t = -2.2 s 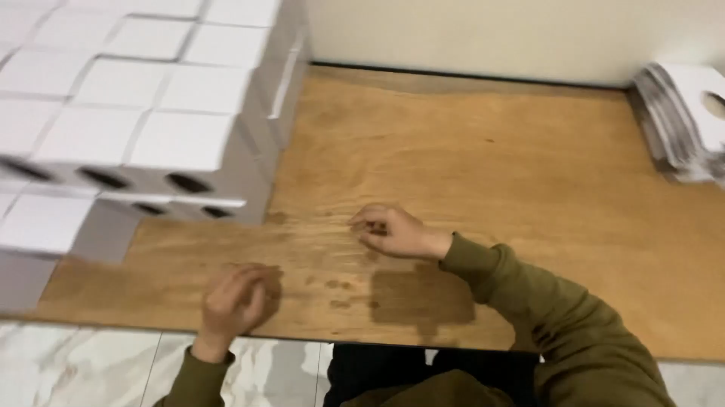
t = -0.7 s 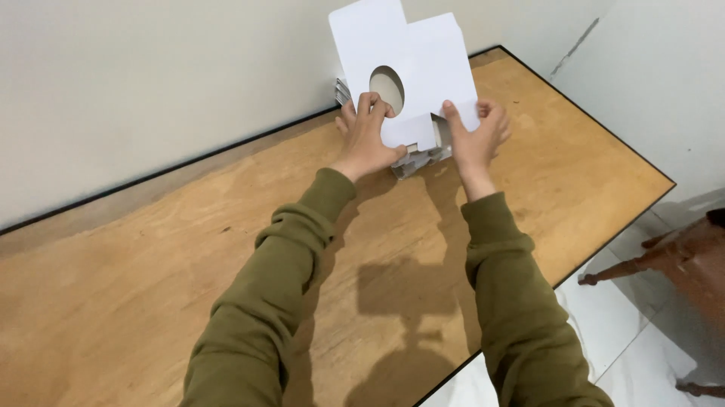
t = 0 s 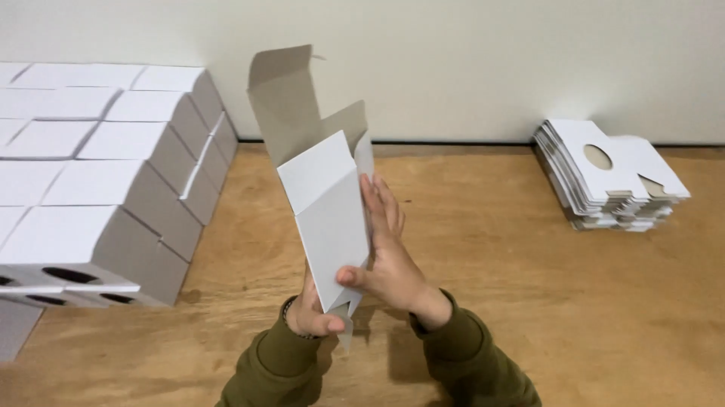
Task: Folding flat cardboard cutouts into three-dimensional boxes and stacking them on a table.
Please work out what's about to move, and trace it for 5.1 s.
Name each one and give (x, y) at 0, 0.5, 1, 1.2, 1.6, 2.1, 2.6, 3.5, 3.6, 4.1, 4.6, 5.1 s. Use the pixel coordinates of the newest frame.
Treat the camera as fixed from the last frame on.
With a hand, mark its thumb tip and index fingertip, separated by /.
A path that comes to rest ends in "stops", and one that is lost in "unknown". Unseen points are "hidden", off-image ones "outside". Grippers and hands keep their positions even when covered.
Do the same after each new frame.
white cardboard box cutout with round hole: (326, 209) (354, 196) (353, 205) (351, 202) (356, 202) (371, 200) (346, 194) (357, 191) (357, 192) (358, 195) (365, 199) (369, 210)
left hand: (343, 320)/(344, 236) (303, 262)/(326, 222) (343, 238)/(301, 184) (331, 216)/(285, 181) (327, 211)/(252, 168) (349, 277)/(325, 182) (322, 224)/(321, 178) (339, 233)/(326, 190) (338, 229)/(329, 190) (379, 272)/(325, 193) (376, 273)/(325, 192) (335, 281)/(362, 224)
right hand: (339, 279)/(364, 178) (356, 256)/(438, 171) (357, 263)/(441, 168) (372, 237)/(445, 166) (422, 214)/(456, 175) (391, 221)/(408, 184) (387, 248)/(400, 192) (386, 248)/(399, 194) (380, 252)/(394, 197) (353, 285)/(370, 216) (384, 257)/(367, 245) (404, 256)/(401, 233)

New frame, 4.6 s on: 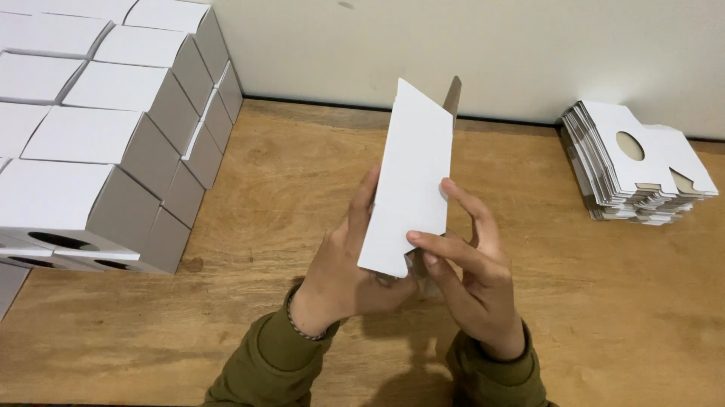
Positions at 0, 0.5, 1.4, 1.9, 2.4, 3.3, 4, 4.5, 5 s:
white cardboard box cutout with round hole: (410, 181) (415, 194) (425, 221) (430, 195) (417, 198) (403, 199) (397, 193) (372, 188) (422, 154)
left hand: (417, 265)/(367, 170) (371, 272)/(411, 212) (404, 259)/(418, 205) (403, 244)/(390, 184) (377, 215)/(369, 179) (358, 190)/(357, 178) (365, 199)/(360, 181) (335, 182)/(334, 169) (381, 201)/(350, 165)
right hand: (434, 251)/(416, 236) (458, 251)/(452, 224) (450, 215)/(464, 246) (466, 204)/(476, 209) (432, 216)/(475, 159) (436, 223)/(452, 161) (463, 226)/(442, 176) (440, 217)/(419, 216) (429, 220)/(467, 172)

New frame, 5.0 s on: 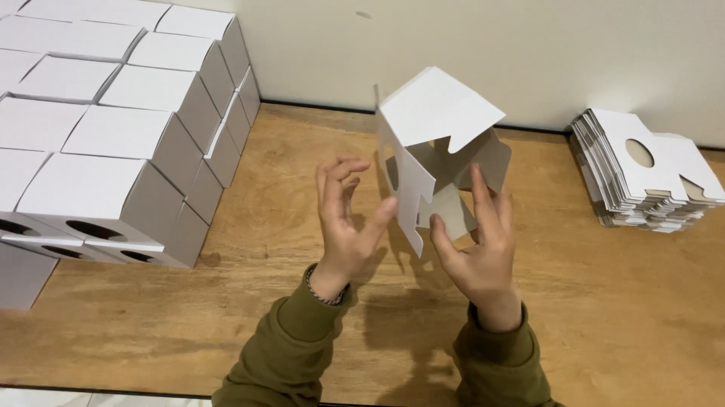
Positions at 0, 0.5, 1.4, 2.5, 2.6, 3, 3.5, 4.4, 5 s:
white cardboard box cutout with round hole: (436, 153) (402, 157) (392, 154) (383, 173) (379, 179) (422, 194) (459, 166) (399, 157) (409, 206)
left hand: (397, 197)/(367, 162) (396, 190)/(328, 142) (377, 182)/(324, 142) (376, 200)/(345, 157) (385, 215)/(367, 168) (418, 240)/(393, 159) (414, 233)/(384, 168) (315, 151)/(314, 149) (400, 243)/(396, 188)
right hand: (441, 217)/(479, 170) (417, 229)/(438, 183) (408, 223)/(439, 183) (398, 243)/(427, 196) (404, 254)/(438, 210) (466, 220)/(456, 180) (504, 203)/(538, 156) (443, 218)/(462, 175) (459, 218)/(452, 178)

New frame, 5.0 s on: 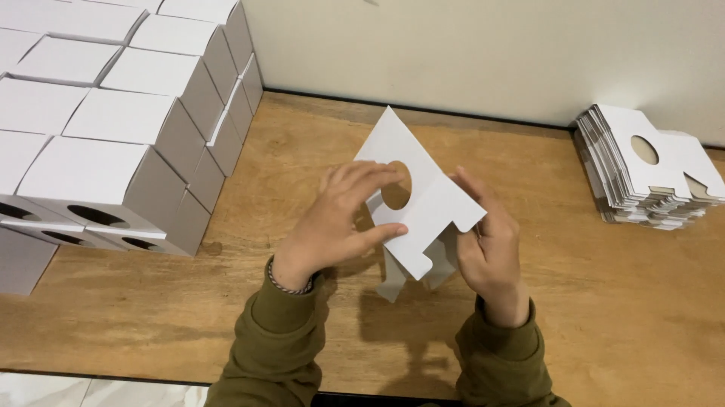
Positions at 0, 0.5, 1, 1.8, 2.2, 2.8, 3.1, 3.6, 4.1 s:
white cardboard box cutout with round hole: (417, 198) (420, 198) (417, 193) (389, 194) (399, 204) (409, 211) (402, 194) (405, 194) (383, 182)
left hand: (407, 235)/(404, 180) (413, 233)/(430, 177) (393, 220)/(424, 201) (403, 225)/(417, 217) (412, 230)/(423, 221) (405, 235)/(423, 219) (400, 215)/(413, 202) (362, 197)/(348, 172) (411, 220)/(404, 200)
right hand: (467, 211)/(461, 170) (480, 214)/(464, 182) (475, 204)/(467, 195) (418, 230)/(420, 222) (423, 238)/(447, 209) (439, 240)/(454, 212) (456, 233)/(459, 221) (491, 213)/(508, 181) (421, 224)/(452, 185)

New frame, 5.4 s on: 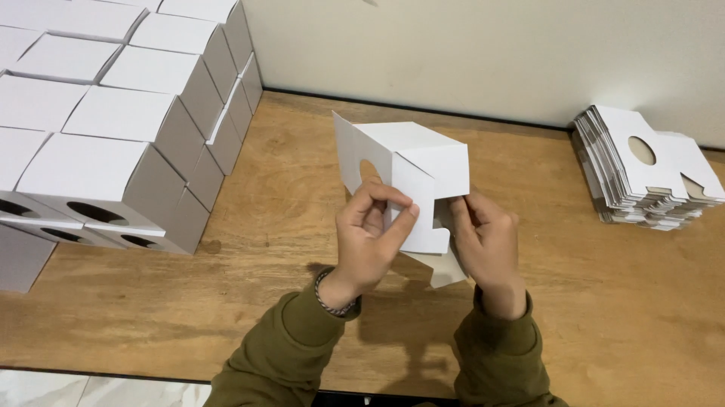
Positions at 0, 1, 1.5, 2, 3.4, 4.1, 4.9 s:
white cardboard box cutout with round hole: (408, 187) (408, 178) (418, 166) (420, 160) (431, 173) (426, 194) (426, 191)
left hand: (416, 207)/(407, 205) (389, 207)/(363, 169) (418, 222)/(400, 205) (421, 222)/(412, 217) (418, 240)/(393, 188) (437, 235)/(375, 158) (427, 223)/(393, 170)
right hand: (460, 202)/(451, 204) (470, 292)/(469, 265) (465, 211)/(466, 207) (445, 214)/(472, 196) (519, 214)/(564, 172) (481, 240)/(487, 218) (451, 225)/(475, 210)

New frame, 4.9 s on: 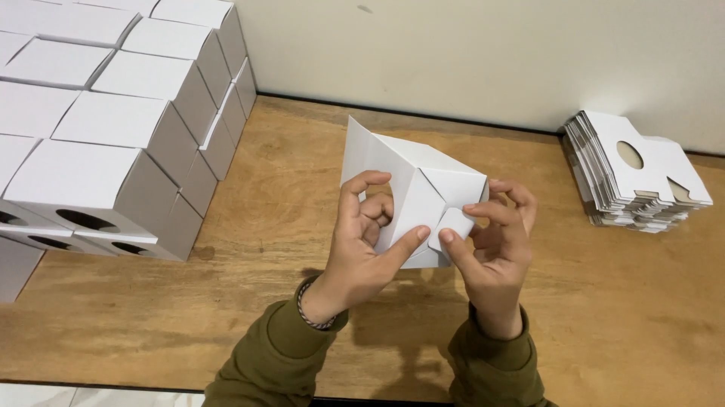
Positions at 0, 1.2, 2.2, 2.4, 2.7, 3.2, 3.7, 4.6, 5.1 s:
white cardboard box cutout with round hole: (421, 198) (414, 205) (420, 212) (424, 211) (431, 206) (438, 162) (426, 194) (456, 241) (452, 258)
left hand: (423, 230)/(389, 178) (415, 229)/(397, 191) (403, 227)/(388, 184) (412, 228)/(402, 185) (420, 230)/(411, 194) (413, 232)/(396, 168) (364, 247)/(364, 158) (419, 299)/(418, 261) (423, 319)/(403, 286)
right hand: (445, 231)/(469, 216) (435, 237)/(451, 210) (457, 230)/(498, 170) (461, 229)/(487, 181) (457, 223)/(496, 185) (437, 227)/(480, 220) (502, 221)/(541, 147) (483, 305)/(480, 265) (485, 325)/(488, 273)

